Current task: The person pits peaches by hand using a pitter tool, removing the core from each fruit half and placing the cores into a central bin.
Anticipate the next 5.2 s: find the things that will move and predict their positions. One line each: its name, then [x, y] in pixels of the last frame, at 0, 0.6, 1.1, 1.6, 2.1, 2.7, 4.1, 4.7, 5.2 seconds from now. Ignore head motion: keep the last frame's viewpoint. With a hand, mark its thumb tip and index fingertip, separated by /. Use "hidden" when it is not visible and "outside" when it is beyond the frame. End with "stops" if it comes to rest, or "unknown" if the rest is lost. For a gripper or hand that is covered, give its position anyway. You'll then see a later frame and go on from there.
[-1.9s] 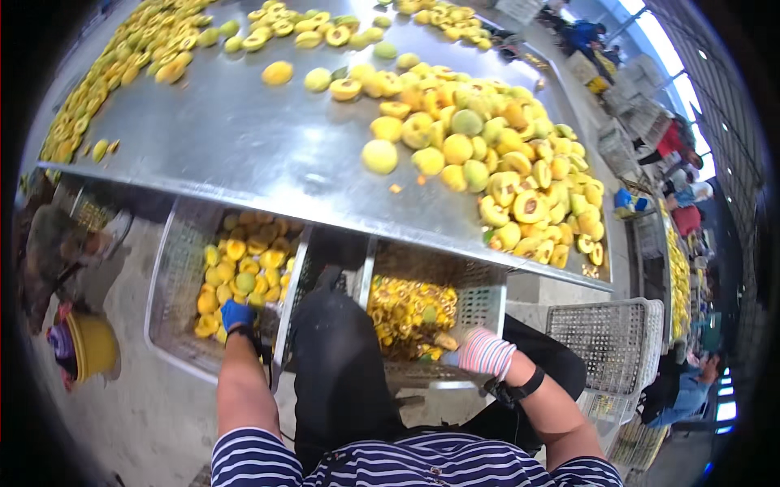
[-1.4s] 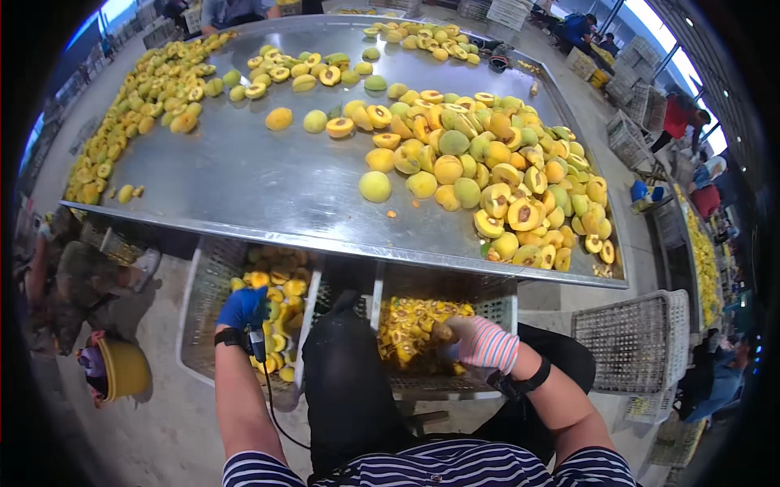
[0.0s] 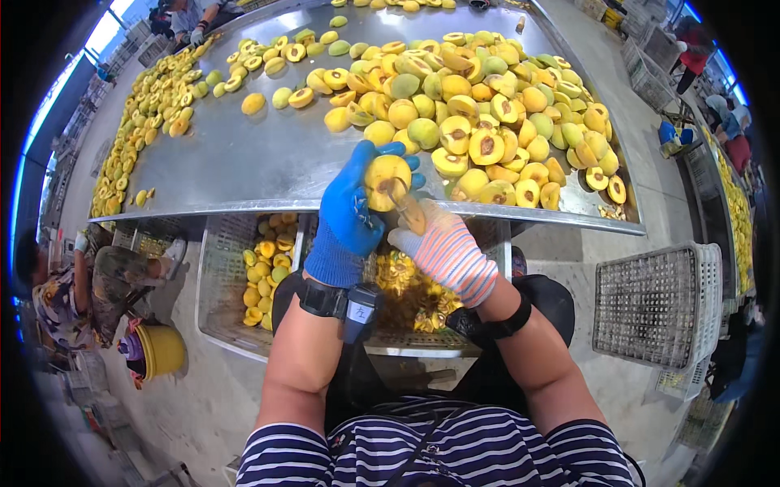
wooden-handled pitter tool: [407, 207] [405, 216] [406, 219] [409, 219] [411, 213] [398, 228] [422, 227] [410, 232] [407, 240]
pale yellow peach half: [386, 181] [398, 187] [400, 199] [394, 193] [398, 196] [390, 202] [387, 204] [391, 217] [387, 230]
left hand: [372, 157]/[396, 149] [368, 160]/[396, 156] [393, 168]/[414, 166] [375, 163]/[401, 159] [374, 158]/[407, 160] [380, 171]/[402, 173] [369, 171]/[401, 164] [381, 176]/[411, 180] [396, 195]/[412, 211]
right hand: [393, 237]/[408, 222] [391, 245]/[394, 227] [401, 244]/[409, 231] [393, 256]/[395, 256] [401, 240]/[408, 229] [387, 254]/[387, 246] [408, 254]/[420, 240] [415, 246]/[427, 236] [426, 249]/[431, 240]

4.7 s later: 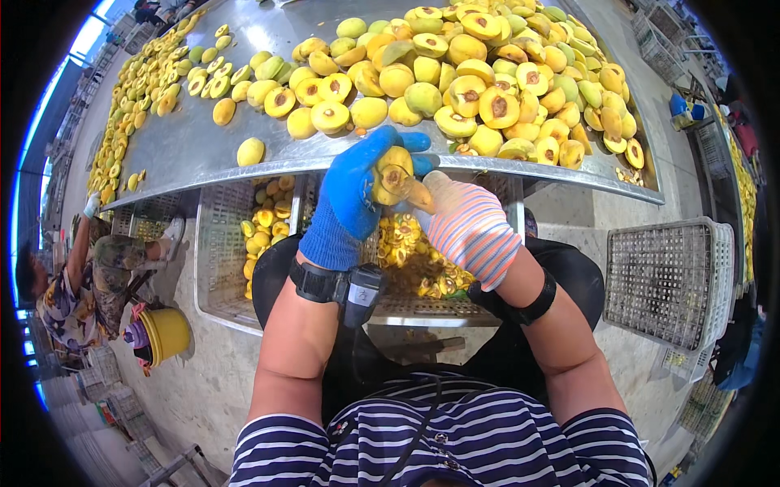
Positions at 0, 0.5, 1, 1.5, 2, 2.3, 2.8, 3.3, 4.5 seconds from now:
wooden-handled pitter tool: [414, 192] [411, 202] [417, 197] [404, 195] [412, 196] [406, 211] [399, 233] [434, 230] [431, 171]
pale yellow peach half: [391, 175] [388, 191] [409, 167] [398, 159] [409, 155] [410, 179] [409, 207] [370, 168] hidden
yellow peach half: [329, 116] [329, 116] [329, 116] [329, 116] [329, 116] [329, 116] [329, 116] [329, 116] [389, 164]
left hand: [378, 129]/[414, 134] [397, 152]/[415, 169] [402, 135]/[408, 136] [405, 123]/[426, 126] [404, 123]/[430, 128] [415, 143]/[432, 156] [432, 180]/[440, 192] [336, 120]/[390, 126] [400, 171]/[406, 112]
right hand: [421, 209]/[433, 197] [433, 211]/[438, 202] [399, 225]/[406, 216] [380, 233]/[388, 230] [387, 235]/[395, 230] [389, 250]/[394, 251] [389, 269]/[392, 273] [427, 278]/[431, 267] [410, 186]/[411, 185]

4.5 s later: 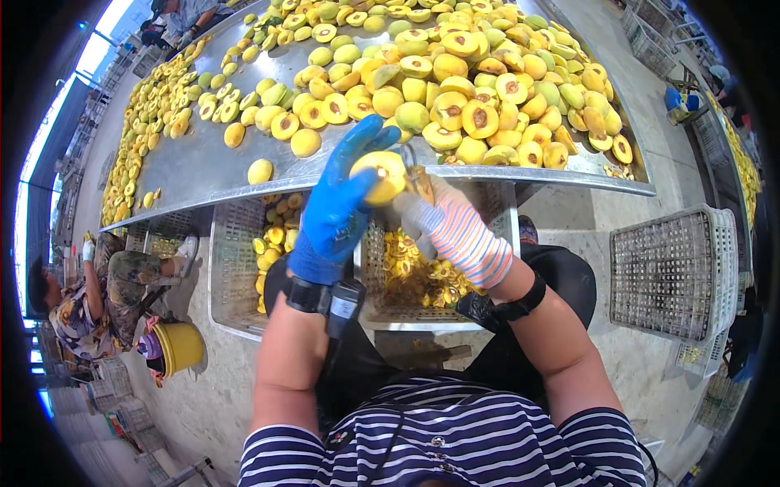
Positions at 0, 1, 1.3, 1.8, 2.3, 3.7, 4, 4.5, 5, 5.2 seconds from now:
wooden-handled pitter tool: [419, 181] [410, 204] [410, 208] [398, 212] [395, 212] [397, 233] [419, 243] [424, 211] [410, 186] [394, 187]
yellow peach half: [379, 177] [389, 187] [388, 193] [384, 185] [391, 182] [406, 201] [359, 196] hidden hidden hidden
yellow peach half: [364, 132] [364, 132] [364, 132] [364, 132] [364, 132] [364, 132] [364, 132] [364, 130] [355, 155] [375, 164]
left hand: [387, 182]/[393, 130] [407, 168]/[382, 134] [363, 144]/[386, 139] [355, 148]/[377, 142] [366, 148]/[396, 147] [402, 163]/[432, 185] [327, 154]/[375, 155] [379, 137]/[362, 122] [338, 128]/[376, 121] [347, 129]/[391, 130]
right hand: [399, 195]/[403, 195] [406, 223]/[424, 211] [411, 224]/[428, 212] [387, 238]/[392, 229] [375, 250]/[385, 251] [386, 270]/[392, 277] [412, 288]/[420, 279] [417, 235]/[429, 217] [395, 202]/[408, 188] [382, 206]/[405, 204]

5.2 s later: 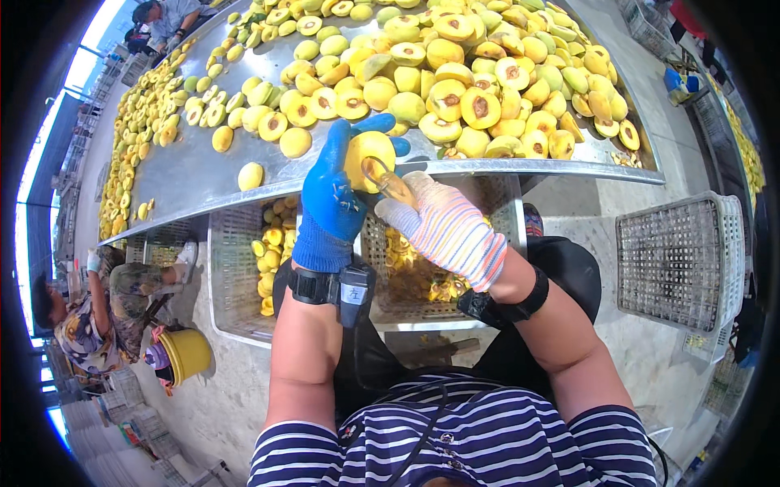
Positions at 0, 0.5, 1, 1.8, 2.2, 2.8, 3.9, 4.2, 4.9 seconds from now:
wooden-handled pitter tool: [391, 185] [374, 209] [438, 257] [472, 240] [476, 172] [409, 165] [395, 219] [449, 246] [476, 230]
yellow peach half: [369, 161] [376, 179] [232, 231] hidden hidden hidden hidden hidden hidden
yellow peach half: [448, 99] [448, 99] [448, 99] [440, 94] [434, 135] [368, 148] [390, 186] [370, 187] hidden
left hand: [337, 126]/[384, 124] [349, 138]/[398, 147] [217, 209]/[224, 202] [440, 97]/[420, 87] [415, 128]/[423, 110] [373, 140]/[379, 116] [377, 127]/[417, 164] [324, 139]/[376, 137] [425, 109]/[398, 92]
right hand: [379, 208]/[404, 202] [375, 228]/[377, 258] [451, 277]/[460, 255] [479, 258]/[494, 242] [459, 199]/[471, 178] [394, 195]/[421, 175] [389, 264]/[397, 266] [452, 264]/[454, 248] [495, 242]/[499, 232]

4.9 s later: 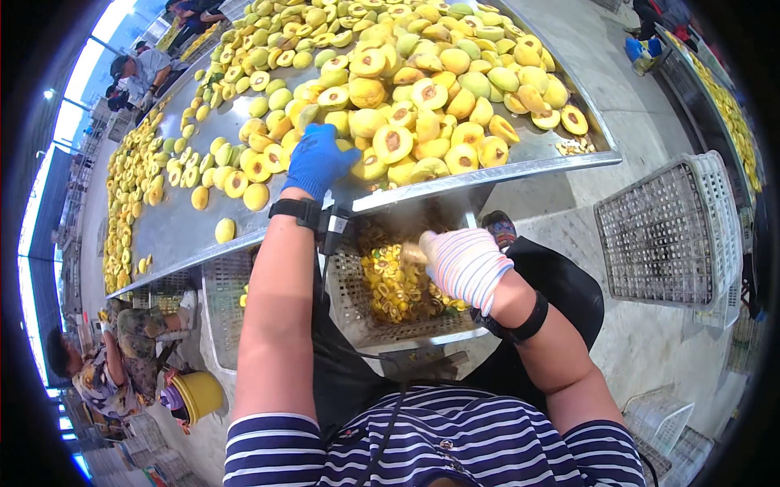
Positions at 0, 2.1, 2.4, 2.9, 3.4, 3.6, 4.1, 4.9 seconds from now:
wooden-handled pitter tool: [414, 253] [340, 240] [335, 252] [405, 281] [381, 241] [375, 222] [343, 225] [345, 280]
greenish peach half: [342, 147] [324, 210] [334, 222] [237, 278] hidden hidden hidden hidden
yellow peach half: [323, 169] [323, 169] [323, 169] [323, 169] [325, 175] [310, 187] [304, 209] [297, 228]
left hand: [358, 148]/[333, 136] [301, 188]/[328, 176] [301, 182]/[341, 189] [216, 242]/[229, 232] [331, 164]/[328, 152] [321, 200]/[320, 164] [285, 193]/[321, 172] [273, 201]/[318, 190]
right hand: [435, 262]/[438, 251] [329, 264]/[338, 256] [328, 286]/[336, 286] [429, 289]/[428, 279] [399, 263]/[412, 246] [368, 248]/[385, 228] [340, 247]/[354, 231] [348, 315]/[352, 310]

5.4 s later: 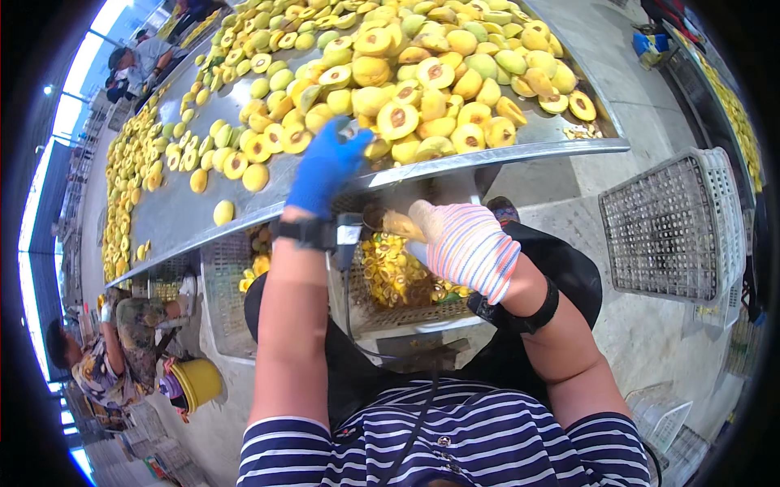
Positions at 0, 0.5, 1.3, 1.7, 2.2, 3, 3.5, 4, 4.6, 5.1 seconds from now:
wooden-handled pitter tool: [397, 224] [387, 183] [340, 195] [329, 216] [340, 215] [363, 221] [415, 252] [433, 177] [370, 193] [349, 205]
yellow peach half: [375, 147] [372, 155] [299, 187] [292, 196] [315, 193] [347, 194] [254, 241] hidden hidden hidden
orange-yellow peach half: [397, 119] [397, 119] [397, 119] [397, 119] [397, 119] [397, 119] [397, 119] [395, 118] [310, 183] [285, 202]
left hand: [367, 139]/[344, 121] [383, 158]/[378, 139] [276, 163]/[312, 145] [275, 169]/[309, 156] [308, 153]/[348, 155] [327, 151]/[372, 151] [239, 213]/[260, 195] [410, 127]/[384, 100] [298, 160]/[324, 141] [286, 176]/[309, 164]
right hand: [417, 243]/[428, 227] [371, 207]/[388, 197] [337, 220]/[355, 207] [323, 247]/[330, 240] [331, 257]/[342, 260] [354, 262]/[360, 260] [425, 276]/[429, 258] [413, 202]/[426, 186] [351, 219]/[371, 199] [350, 225]/[364, 210]

